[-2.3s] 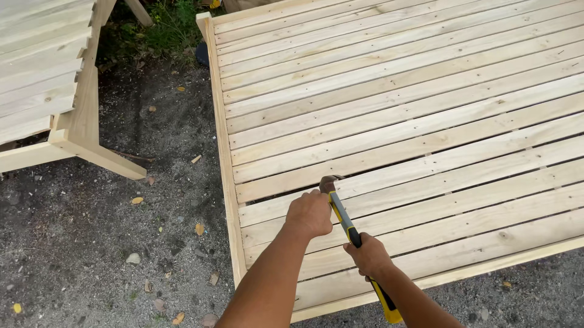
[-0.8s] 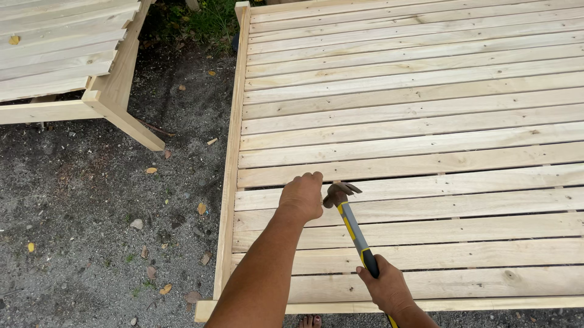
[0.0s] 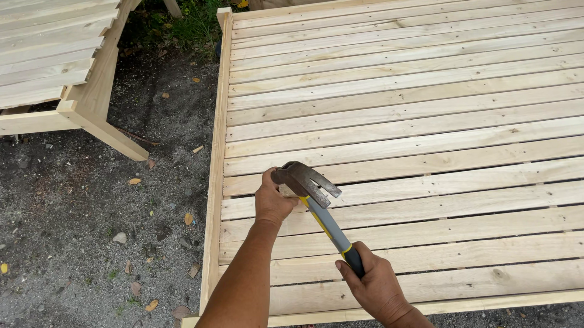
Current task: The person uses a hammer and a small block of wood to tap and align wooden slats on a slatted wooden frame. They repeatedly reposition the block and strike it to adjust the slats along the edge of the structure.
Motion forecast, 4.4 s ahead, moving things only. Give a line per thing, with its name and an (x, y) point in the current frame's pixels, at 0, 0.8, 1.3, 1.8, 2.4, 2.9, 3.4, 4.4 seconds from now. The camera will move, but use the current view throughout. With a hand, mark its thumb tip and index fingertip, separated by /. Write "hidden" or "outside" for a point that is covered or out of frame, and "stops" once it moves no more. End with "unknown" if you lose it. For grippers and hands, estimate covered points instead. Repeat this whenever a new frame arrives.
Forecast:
claw hammer with yellow, grey and black handle: (330, 228) (332, 223) (334, 217) (330, 219) (334, 220) (368, 224) (365, 235) (360, 226)
small wedge-shaped wooden block: (296, 202) (295, 200) (299, 200) (297, 201) (300, 201) (311, 198) (304, 190) (303, 190)
left hand: (299, 200)/(276, 168) (300, 202)/(274, 170) (300, 201)/(274, 169) (298, 206)/(273, 173) (300, 204)/(277, 172) (306, 203)/(304, 188) (298, 192)/(298, 176) (295, 185)/(296, 169)
right hand: (339, 264)/(350, 264) (341, 259)/(350, 260) (345, 255)/(355, 258) (344, 256)/(354, 258) (348, 258)/(357, 259) (370, 260)/(379, 260) (366, 269)/(372, 279) (354, 258)/(362, 266)

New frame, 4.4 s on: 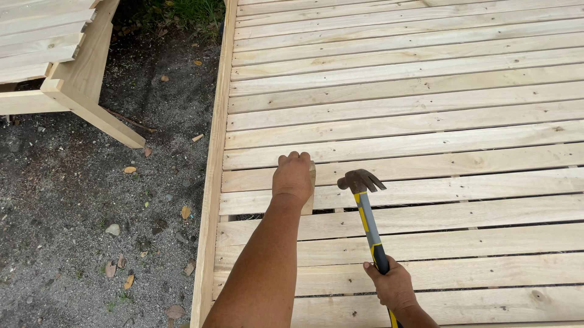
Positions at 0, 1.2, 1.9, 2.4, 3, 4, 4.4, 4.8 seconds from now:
claw hammer with yellow, grey and black handle: (371, 230) (389, 225) (386, 233) (379, 230) (371, 223) (381, 214) (370, 207) (370, 214)
left hand: (303, 183)/(304, 165) (305, 177)/(307, 162) (307, 177)/(307, 160) (307, 175)/(307, 160) (305, 179)/(305, 161) (304, 178)/(304, 162) (304, 182)/(304, 165) (304, 193)/(303, 177)
right hand: (364, 264)/(372, 273) (376, 259)/(385, 267) (389, 260)/(397, 264) (385, 262)/(394, 265) (377, 262)/(390, 268) (381, 250)/(388, 254) (376, 250)/(384, 253) (378, 258)/(390, 263)

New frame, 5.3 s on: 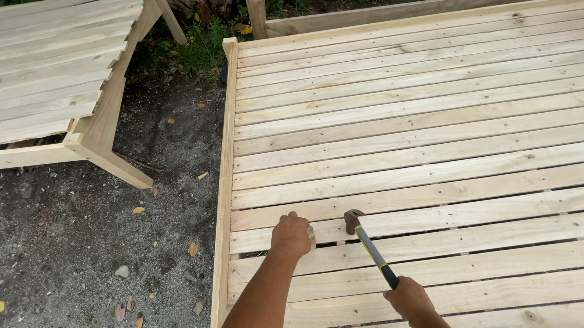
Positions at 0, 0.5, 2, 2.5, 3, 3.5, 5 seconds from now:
claw hammer with yellow, grey and black handle: (372, 251) (378, 251) (382, 272) (382, 271) (382, 279) (387, 292) (373, 283)
small wedge-shaped wooden block: (310, 237) (288, 242) (331, 234) (313, 256) (343, 242) (319, 253) (324, 248)
left hand: (305, 244)/(304, 230) (273, 257)/(282, 236) (319, 243)/(323, 228) (294, 264)/(305, 247) (338, 245)/(337, 234) (301, 257)/(313, 240) (322, 250)/(299, 211)
right hand: (385, 293)/(395, 296) (392, 296)/(403, 299) (390, 304)/(404, 308) (391, 303)/(405, 306) (388, 319)/(400, 320) outside outside/(397, 326)

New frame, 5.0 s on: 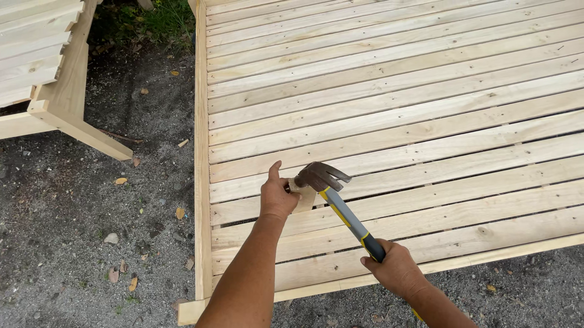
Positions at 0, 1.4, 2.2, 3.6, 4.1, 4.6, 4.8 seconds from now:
claw hammer with yellow, grey and black handle: (349, 220) (358, 216) (358, 209) (369, 230) (364, 226) (363, 231) (361, 238)
small wedge-shaped wooden block: (303, 195) (309, 191) (307, 192) (280, 205) (279, 215) (293, 221) (296, 215)
left hand: (301, 196)/(278, 162) (307, 195)/(304, 177) (305, 198)/(302, 180) (258, 222)/(270, 198) (255, 230)/(268, 205) (267, 226)/(280, 214) (272, 217)/(282, 202)
right hand: (361, 258)/(371, 255) (358, 247)/(369, 251) (360, 242)/(368, 240) (377, 265)/(388, 267) (369, 261)/(380, 266) (362, 265)/(374, 268) (364, 276)/(377, 279)

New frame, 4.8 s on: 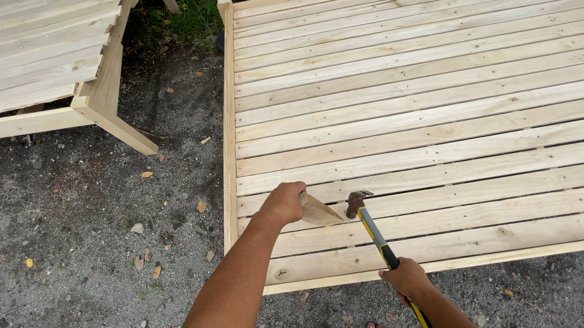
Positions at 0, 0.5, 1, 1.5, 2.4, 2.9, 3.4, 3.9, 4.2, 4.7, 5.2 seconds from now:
claw hammer with yellow, grey and black handle: (377, 237) (380, 232) (370, 226) (368, 222) (380, 243) (380, 247) (371, 236) (392, 205) (369, 236) (373, 236) (383, 215)
left hand: (294, 211)/(303, 198) (294, 207)/(302, 195) (312, 208)/(282, 165) (311, 209)/(279, 168) (310, 209)/(310, 202) (313, 211)/(311, 205) (312, 208)/(311, 201) (312, 203)/(312, 195) stops
right hand: (380, 274)/(392, 277) (378, 269)/(390, 273) (372, 264)/(383, 264) (372, 262)/(377, 256) (381, 278)/(392, 280) (377, 292)/(391, 294) (377, 282)/(388, 285) (375, 243)/(382, 252) (377, 280)/(387, 284) (380, 282)/(393, 283) (376, 253)/(385, 261)

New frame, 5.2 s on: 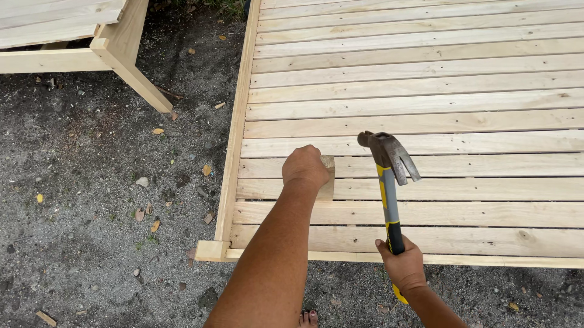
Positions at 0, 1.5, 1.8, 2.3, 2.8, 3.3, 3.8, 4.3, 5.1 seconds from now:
claw hammer with yellow, grey and black handle: (390, 202) (374, 225) (377, 231) (383, 220) (380, 244) (388, 246) (396, 210) (380, 235) (386, 231)
left hand: (317, 173)/(317, 167) (320, 176)/(318, 169) (321, 177)/(319, 171) (319, 178)/(320, 170) (320, 177)/(321, 170) (321, 180)/(321, 172) (325, 180)/(322, 173) (335, 183)/(323, 176) (329, 182)/(323, 175)
right hand: (376, 240)/(384, 249) (379, 274)/(389, 274) (376, 279)/(386, 281) (378, 265)/(386, 273) (380, 293)/(391, 298) (378, 282)/(388, 287) (379, 255)/(387, 264) (371, 282)/(379, 290) (376, 277)/(385, 281)

